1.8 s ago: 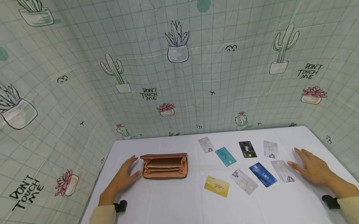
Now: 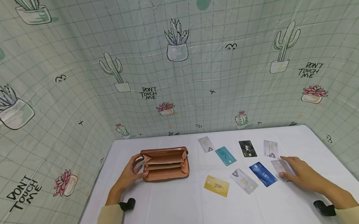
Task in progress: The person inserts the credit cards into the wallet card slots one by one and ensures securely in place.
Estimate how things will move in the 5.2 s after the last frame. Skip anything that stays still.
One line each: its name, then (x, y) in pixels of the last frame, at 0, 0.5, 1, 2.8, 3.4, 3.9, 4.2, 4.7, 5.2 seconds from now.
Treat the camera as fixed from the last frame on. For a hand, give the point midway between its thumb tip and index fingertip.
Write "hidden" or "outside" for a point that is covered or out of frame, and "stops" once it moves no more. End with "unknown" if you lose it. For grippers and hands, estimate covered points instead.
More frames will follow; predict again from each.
silver credit card: (283, 170) (283, 171) (283, 171) hidden (285, 168) (273, 164) (263, 162) (244, 161) (222, 156)

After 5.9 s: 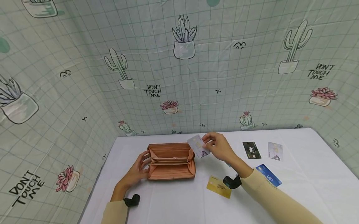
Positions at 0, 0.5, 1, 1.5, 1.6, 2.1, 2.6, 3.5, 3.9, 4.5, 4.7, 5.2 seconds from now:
silver credit card: (199, 146) (180, 142) (170, 142) (164, 143) (164, 143) (161, 144) (160, 145) (160, 146) stops
right hand: (204, 142) (186, 139) (175, 139) (170, 140) (169, 140) (167, 141) (164, 142) (163, 143) (163, 144) (164, 145) (164, 147) (171, 142)

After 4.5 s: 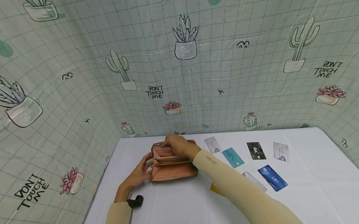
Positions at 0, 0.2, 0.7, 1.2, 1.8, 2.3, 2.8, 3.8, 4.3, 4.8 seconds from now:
right hand: (166, 147) (166, 148) (173, 144) (205, 142) (243, 152) (260, 161) (272, 167) (270, 171) (274, 169) (275, 165)

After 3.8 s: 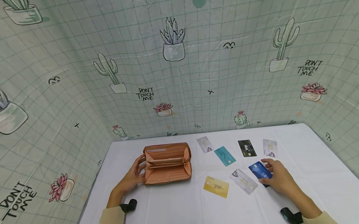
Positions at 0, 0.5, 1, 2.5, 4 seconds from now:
dark blue VIP card: (262, 173) (263, 174) (263, 171) (237, 157) (204, 147)
right hand: (261, 168) (265, 166) (265, 162) (240, 150) (208, 141)

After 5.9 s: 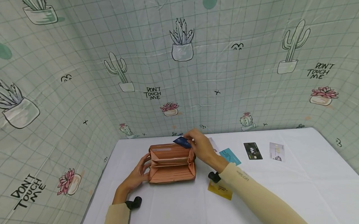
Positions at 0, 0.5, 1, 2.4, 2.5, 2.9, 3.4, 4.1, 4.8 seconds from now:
dark blue VIP card: (183, 142) (182, 144) (181, 146) (179, 149) stops
right hand: (187, 138) (184, 140) (182, 142) (180, 147) (180, 149) (180, 149) (184, 149) (215, 169) (221, 183)

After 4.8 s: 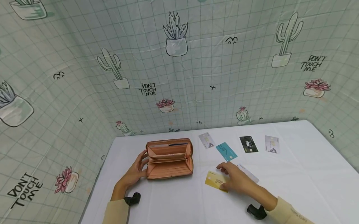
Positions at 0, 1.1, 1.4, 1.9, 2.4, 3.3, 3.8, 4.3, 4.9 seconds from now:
yellow credit card: (217, 181) (217, 181) (215, 176) (205, 162) (192, 146) (175, 142) (167, 141) (162, 141) (159, 142)
right hand: (218, 177) (216, 176) (215, 170) (209, 157) (198, 143) (179, 138) (172, 138) (167, 138) (164, 140)

